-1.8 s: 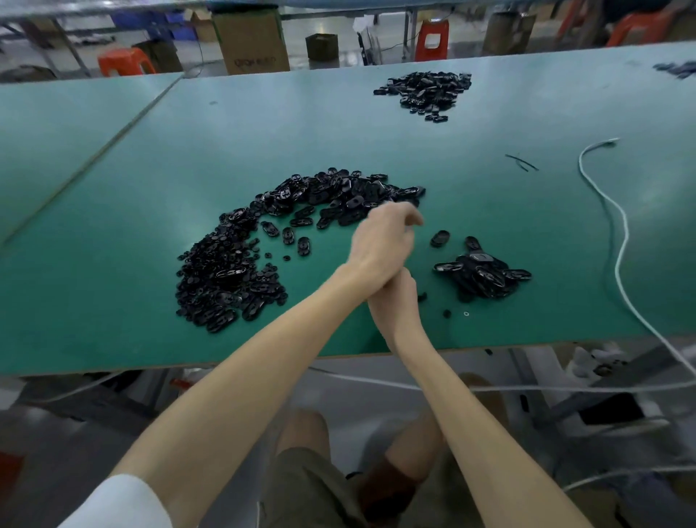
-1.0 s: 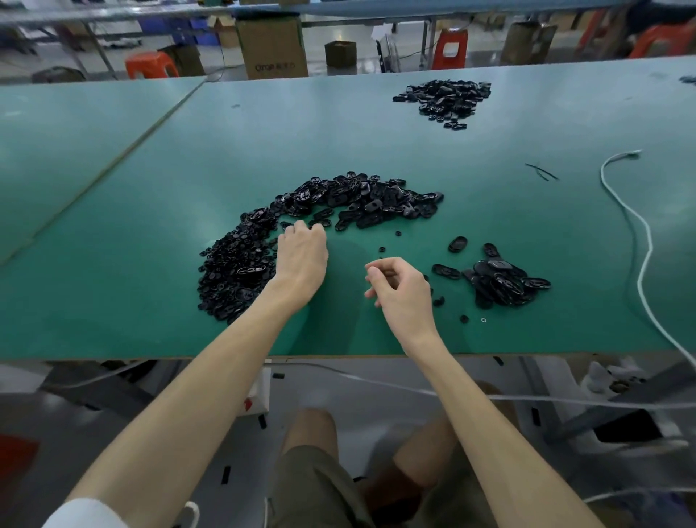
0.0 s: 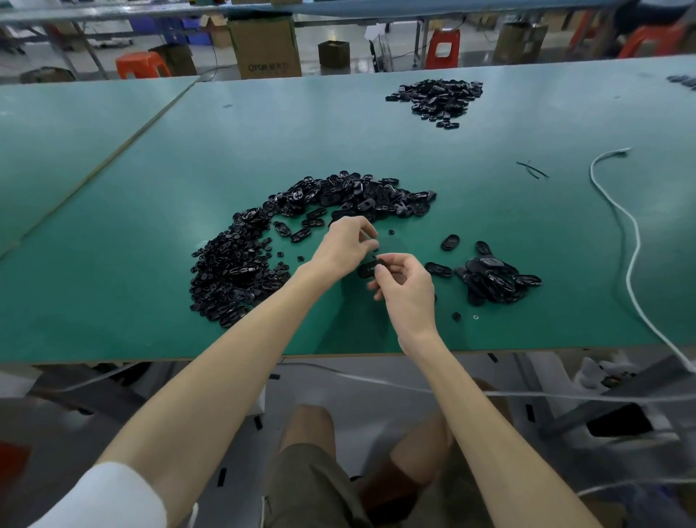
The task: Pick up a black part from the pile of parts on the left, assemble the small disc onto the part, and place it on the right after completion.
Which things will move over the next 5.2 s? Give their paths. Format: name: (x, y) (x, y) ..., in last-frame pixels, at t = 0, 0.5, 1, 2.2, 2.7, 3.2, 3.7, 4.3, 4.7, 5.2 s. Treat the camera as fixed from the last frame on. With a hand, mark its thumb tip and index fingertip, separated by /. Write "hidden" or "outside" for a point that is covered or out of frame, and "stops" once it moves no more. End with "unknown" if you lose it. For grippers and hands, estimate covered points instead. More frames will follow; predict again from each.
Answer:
left hand: (375, 243)/(374, 239) (364, 242)/(365, 246) (352, 250)/(359, 249) (361, 271)/(362, 269) (363, 276)/(367, 273) (362, 275)/(367, 273) (347, 265)/(366, 271) (341, 267)/(364, 267) (359, 262)/(366, 266) (369, 272)/(367, 269)

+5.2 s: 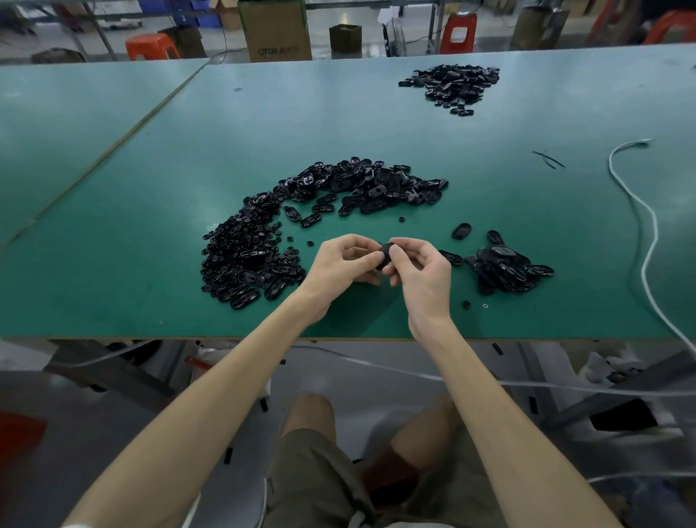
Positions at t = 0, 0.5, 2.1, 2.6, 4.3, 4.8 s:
black oval plastic part: (385, 256) (383, 252) (472, 237) (464, 251) hidden hidden
left hand: (380, 258)/(378, 255) (378, 257)/(374, 254) (459, 238)/(464, 230) (443, 252)/(437, 235) (473, 233)/(462, 236) (349, 213)/(353, 200)
right hand: (395, 251)/(393, 246) (386, 252)/(389, 249) (384, 274)/(380, 272) (395, 260)/(383, 256) unknown

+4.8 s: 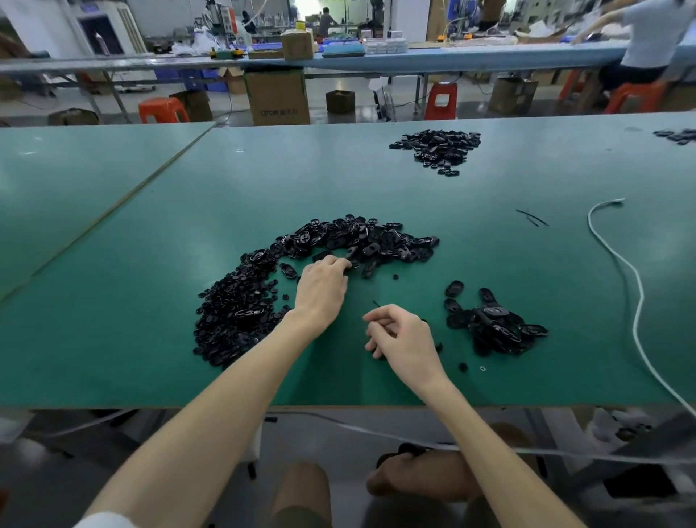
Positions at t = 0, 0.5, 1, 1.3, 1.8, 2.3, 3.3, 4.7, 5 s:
black oval plastic part: hidden (353, 283) (362, 284) (380, 298) (374, 309) (371, 312) (382, 290) (380, 284) (379, 278)
left hand: (343, 272)/(347, 259) (343, 288)/(344, 281) (357, 285)/(360, 278) (374, 299)/(378, 294) (273, 290)/(265, 287) (274, 274)/(275, 277) (370, 287)/(370, 279) (367, 285)/(367, 274) (366, 285)/(364, 275)
right hand: (377, 326)/(369, 324) (376, 324)/(369, 322) (382, 315)/(376, 307) (383, 302)/(384, 297) (385, 303)/(386, 312) (383, 306)/(384, 313) (394, 288)/(390, 283) stops

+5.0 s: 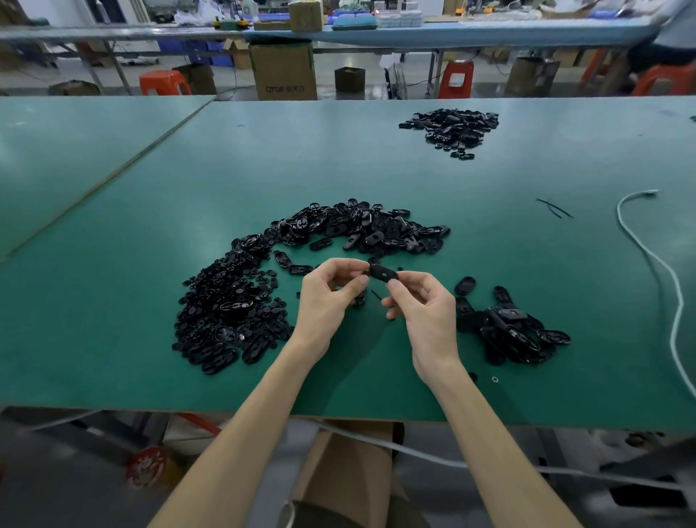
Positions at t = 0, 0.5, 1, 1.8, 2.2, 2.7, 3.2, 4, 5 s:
left hand: (367, 280)/(365, 268) (375, 282)/(372, 269) (375, 283)/(373, 272) (369, 279)/(373, 274) (372, 283)/(369, 274) (372, 285)/(368, 276) (374, 284)/(365, 275) (376, 280)/(376, 279) (377, 278)/(372, 275)
right hand: (392, 283)/(394, 279) (378, 287)/(384, 285) (384, 287)/(383, 276) (384, 288)/(387, 286) (392, 279)/(388, 279) (393, 281)/(388, 279) (388, 282)/(384, 280) stops

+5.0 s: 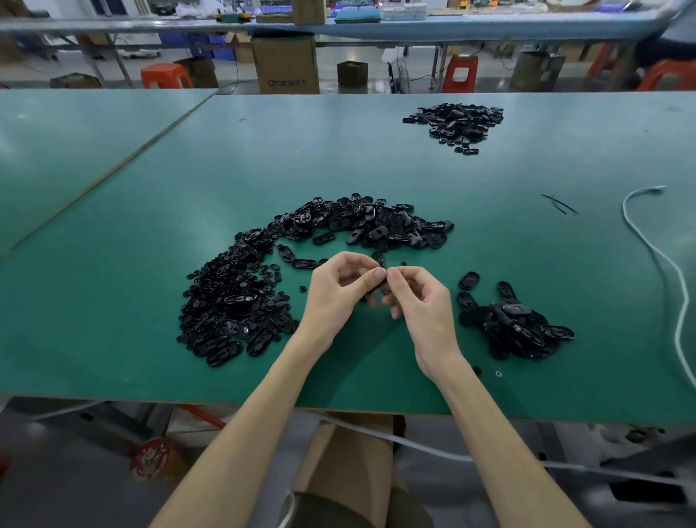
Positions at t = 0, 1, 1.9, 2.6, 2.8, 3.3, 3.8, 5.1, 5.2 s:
black oval plastic part: (384, 278) (388, 277) (384, 279) (391, 273) (387, 267) (503, 312) stops
black oval plastic part: hidden hidden hidden hidden (365, 293) (365, 293) (362, 289) (374, 277) (374, 277)
left hand: (381, 272)/(376, 269) (382, 282)/(386, 269) (380, 283)/(387, 270) (378, 275)/(382, 269) (377, 268)/(382, 261) (488, 294)/(489, 279) (364, 284)/(355, 284) (293, 278)/(306, 284) (305, 276)/(327, 279)
right hand: (391, 273)/(386, 278) (399, 271)/(394, 277) (398, 273)/(393, 278) (400, 272)/(395, 274) (390, 281)/(386, 276) (419, 273)/(412, 268) (397, 282)/(392, 277) (386, 278)/(383, 283) (386, 279)/(383, 284)

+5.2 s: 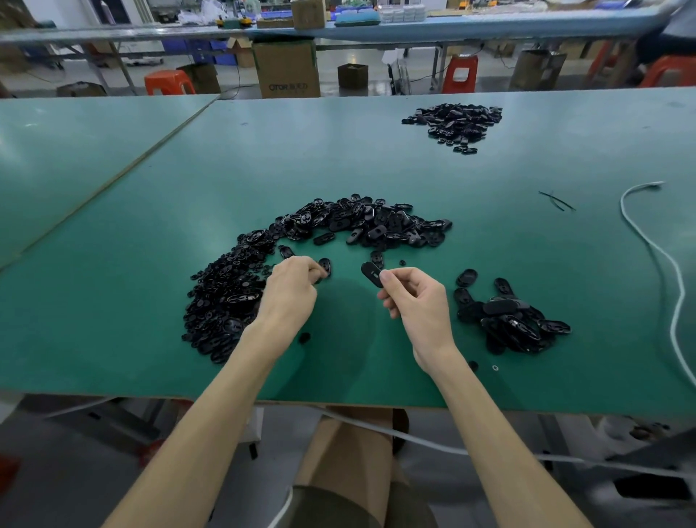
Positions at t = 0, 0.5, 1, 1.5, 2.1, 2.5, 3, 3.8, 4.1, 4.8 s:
black oval plastic part: (372, 274) (385, 263) (390, 262) (384, 265) (383, 262) (389, 274) (398, 274) (387, 277) (382, 277) (393, 276)
left hand: (306, 275)/(327, 277) (357, 263)/(372, 268) (373, 270)/(373, 261) (379, 271)/(378, 263) (382, 266)/(384, 273) (393, 275)/(394, 274) (394, 280)/(400, 270) (386, 283)/(390, 278) (382, 284)/(388, 278) (392, 281)/(397, 275)
right hand: (384, 276)/(381, 281) (393, 273)/(390, 277) (395, 273)/(395, 275) (392, 277)/(392, 275) (392, 274)/(389, 277) (407, 267)/(400, 271) (411, 265)/(405, 267) (403, 269)/(400, 269) (400, 269)/(395, 268) (405, 270)/(402, 267)

